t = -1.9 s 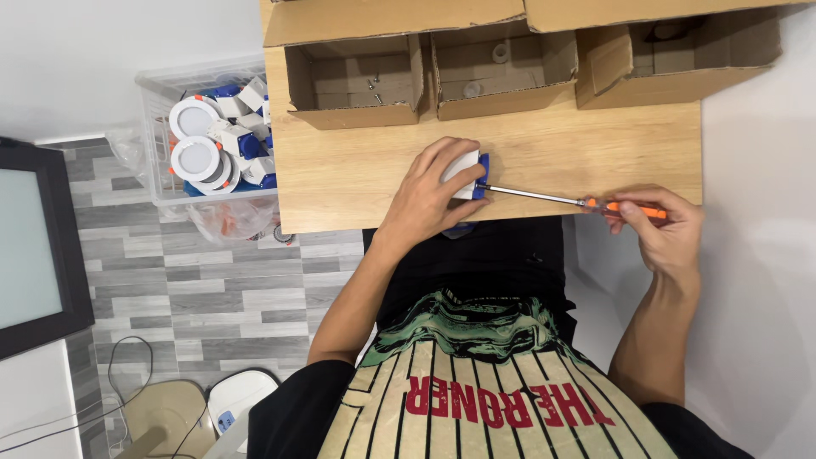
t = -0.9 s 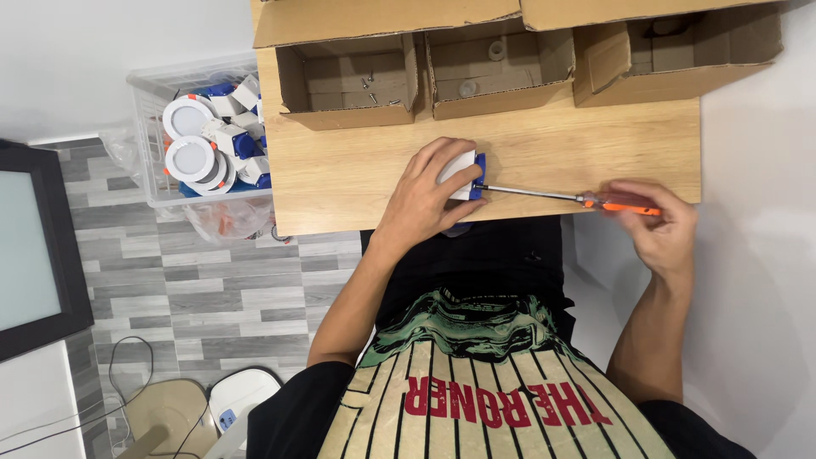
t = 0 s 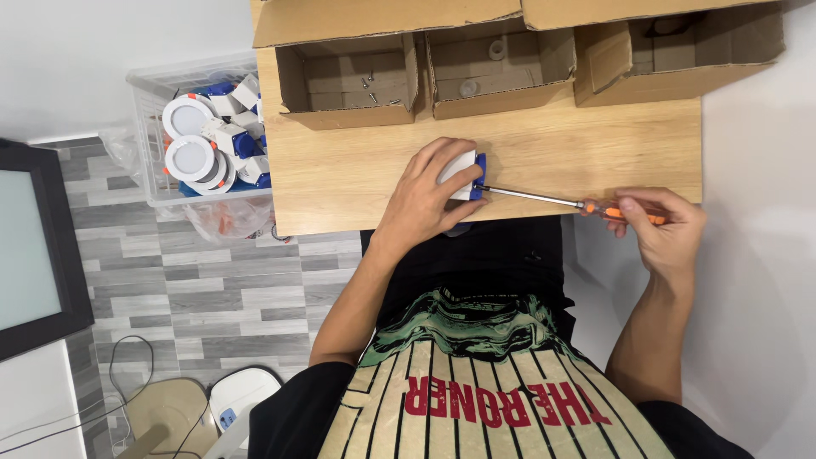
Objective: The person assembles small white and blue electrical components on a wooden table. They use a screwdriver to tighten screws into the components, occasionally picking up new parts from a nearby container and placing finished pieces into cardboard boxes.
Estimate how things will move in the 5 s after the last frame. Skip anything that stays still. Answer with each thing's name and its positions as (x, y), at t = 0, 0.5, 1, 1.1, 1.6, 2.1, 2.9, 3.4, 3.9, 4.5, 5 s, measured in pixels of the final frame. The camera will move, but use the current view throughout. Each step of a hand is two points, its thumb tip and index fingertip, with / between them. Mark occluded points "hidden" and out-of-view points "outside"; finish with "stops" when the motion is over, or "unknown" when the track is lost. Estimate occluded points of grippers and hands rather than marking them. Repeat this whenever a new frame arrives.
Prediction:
left hand: (488, 198)/(479, 173) (473, 196)/(479, 174) (470, 191)/(480, 174) (471, 190)/(480, 173) (471, 190)/(478, 173) (471, 189)/(478, 174) (474, 185)/(478, 172) stops
right hand: (622, 198)/(622, 196) (615, 211)/(623, 190) (618, 218)/(637, 202) (614, 220)/(637, 200) (614, 216)/(630, 200) (621, 204)/(617, 199) (621, 214)/(637, 198) (624, 199)/(624, 195) (629, 195)/(619, 195) (629, 194)/(621, 194) (631, 211)/(644, 204)

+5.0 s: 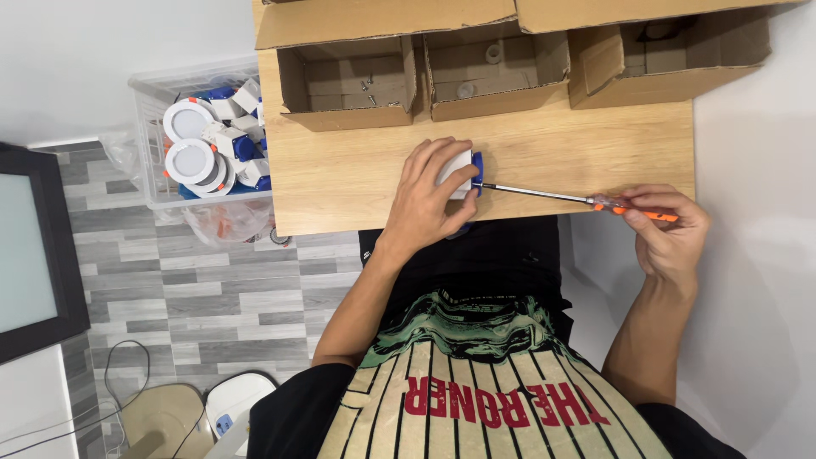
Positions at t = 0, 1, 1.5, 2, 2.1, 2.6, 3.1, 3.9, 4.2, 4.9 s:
orange-handled screwdriver: (587, 200) (597, 201) (603, 196) (607, 185) (604, 190) (589, 200) (586, 204) (584, 206) stops
small silver screw: (477, 185) (347, 78) hidden hidden hidden hidden hidden hidden hidden hidden
left hand: (476, 189)/(475, 172) (350, 78)/(343, 75) (433, 148)/(430, 144) (487, 195)/(472, 152) (485, 199)/(471, 155) (486, 207)/(473, 185) stops
right hand: (626, 212)/(639, 205) (641, 215)/(654, 209) (642, 218)/(658, 205) (664, 198)/(662, 192) (664, 198)/(661, 193) (644, 207)/(644, 198) (639, 207)/(639, 200) (637, 208)/(637, 202) (634, 206)/(624, 208) (610, 229)/(627, 216)

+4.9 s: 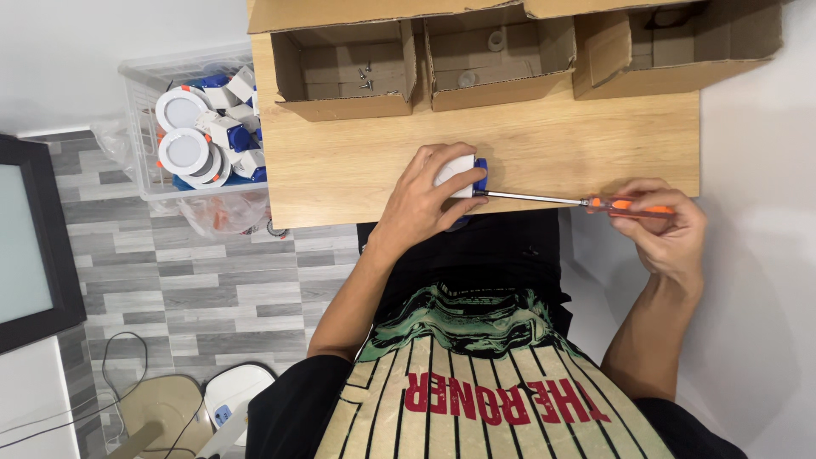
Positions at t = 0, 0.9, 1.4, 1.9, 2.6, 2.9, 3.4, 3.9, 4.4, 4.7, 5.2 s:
right hand: (615, 223)/(633, 210) (633, 192)/(616, 198) (615, 219)/(631, 192) (619, 216)/(630, 204) (618, 214)/(630, 202) (628, 197)/(619, 200) (649, 199)/(621, 190) (615, 219)/(627, 203) (629, 204)/(628, 194) (633, 206)/(623, 190) (625, 217)/(641, 203)

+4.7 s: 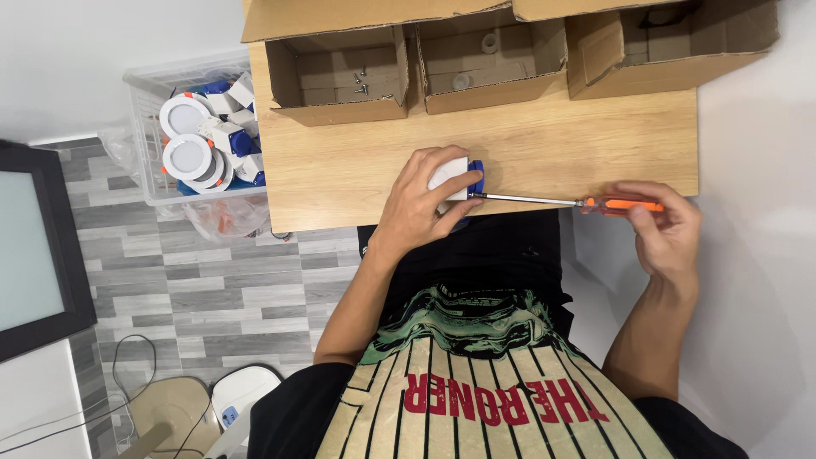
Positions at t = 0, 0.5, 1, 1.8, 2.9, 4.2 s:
orange-handled screwdriver: (579, 203) (583, 202) (583, 205) (586, 204) (602, 206) (601, 186)
left hand: (482, 197)/(477, 176) (481, 196)/(478, 176) (474, 195)/(478, 176) (470, 194)/(476, 176) (468, 191)/(468, 185) (486, 203)/(465, 158)
right hand: (629, 205)/(619, 188) (622, 216)/(638, 201) (618, 214)/(624, 199) (620, 218)/(634, 207) (642, 225)/(659, 220) (647, 206)/(661, 195)

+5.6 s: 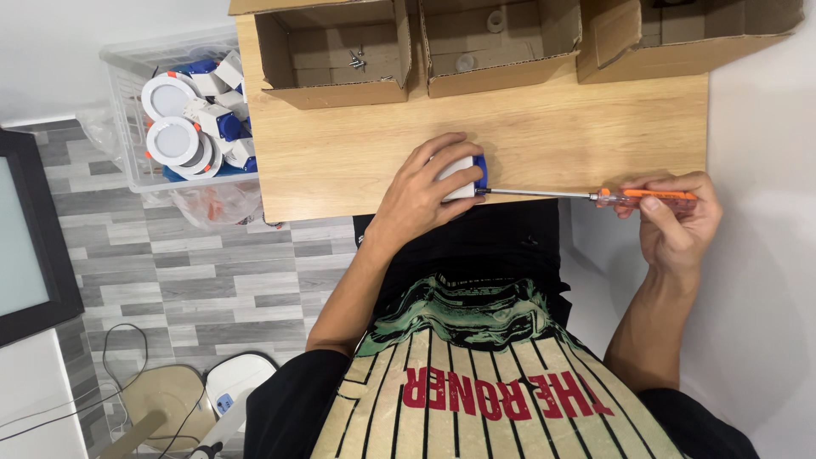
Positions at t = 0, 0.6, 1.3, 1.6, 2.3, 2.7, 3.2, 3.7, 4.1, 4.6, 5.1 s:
right hand: (645, 198)/(656, 193) (639, 197)/(643, 191) (630, 195)/(627, 188) (623, 207)/(633, 193) (624, 207)/(633, 187) (634, 185)/(623, 192) (615, 217)/(632, 186) (620, 209)/(635, 192) (629, 190)/(624, 195) (622, 207)/(629, 187) (622, 209)/(637, 201)

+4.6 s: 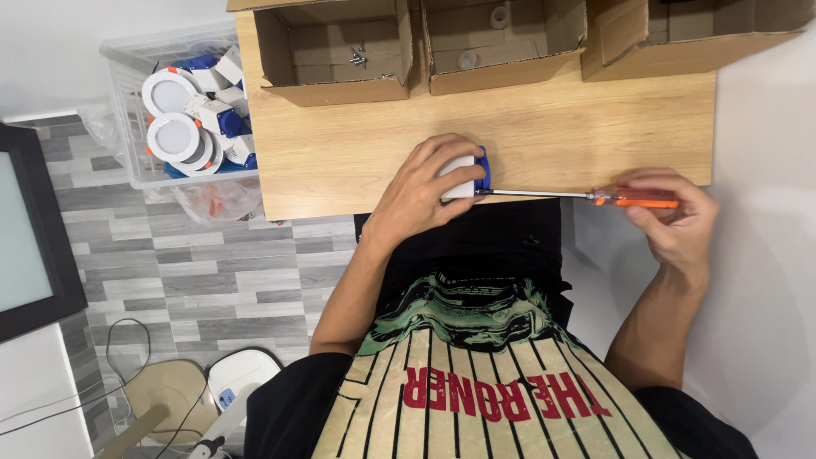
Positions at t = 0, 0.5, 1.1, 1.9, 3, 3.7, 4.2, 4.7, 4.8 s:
orange-handled screwdriver: (590, 196) (591, 199) (592, 198) (592, 197) (593, 201) (602, 200) (610, 203) (602, 147) (597, 144)
small silver screw: (479, 191) (478, 192) (479, 193) (479, 192) (477, 191) (479, 190) (486, 193) (365, 59) (364, 56)
left hand: (484, 193)/(483, 176) (483, 193)/(482, 176) (484, 193)/(483, 176) (480, 194)/(479, 178) (473, 191)/(479, 180) (481, 188)/(478, 181) (487, 192)/(477, 196) (364, 60)/(355, 61) (357, 50)/(350, 62)
right hand: (626, 206)/(634, 185) (626, 208)/(641, 200) (627, 209)/(641, 198) (620, 211)/(639, 193) (632, 197)/(632, 193) (637, 224)/(658, 219) (647, 224)/(671, 222) (627, 165)/(653, 158) (622, 164)/(644, 154)

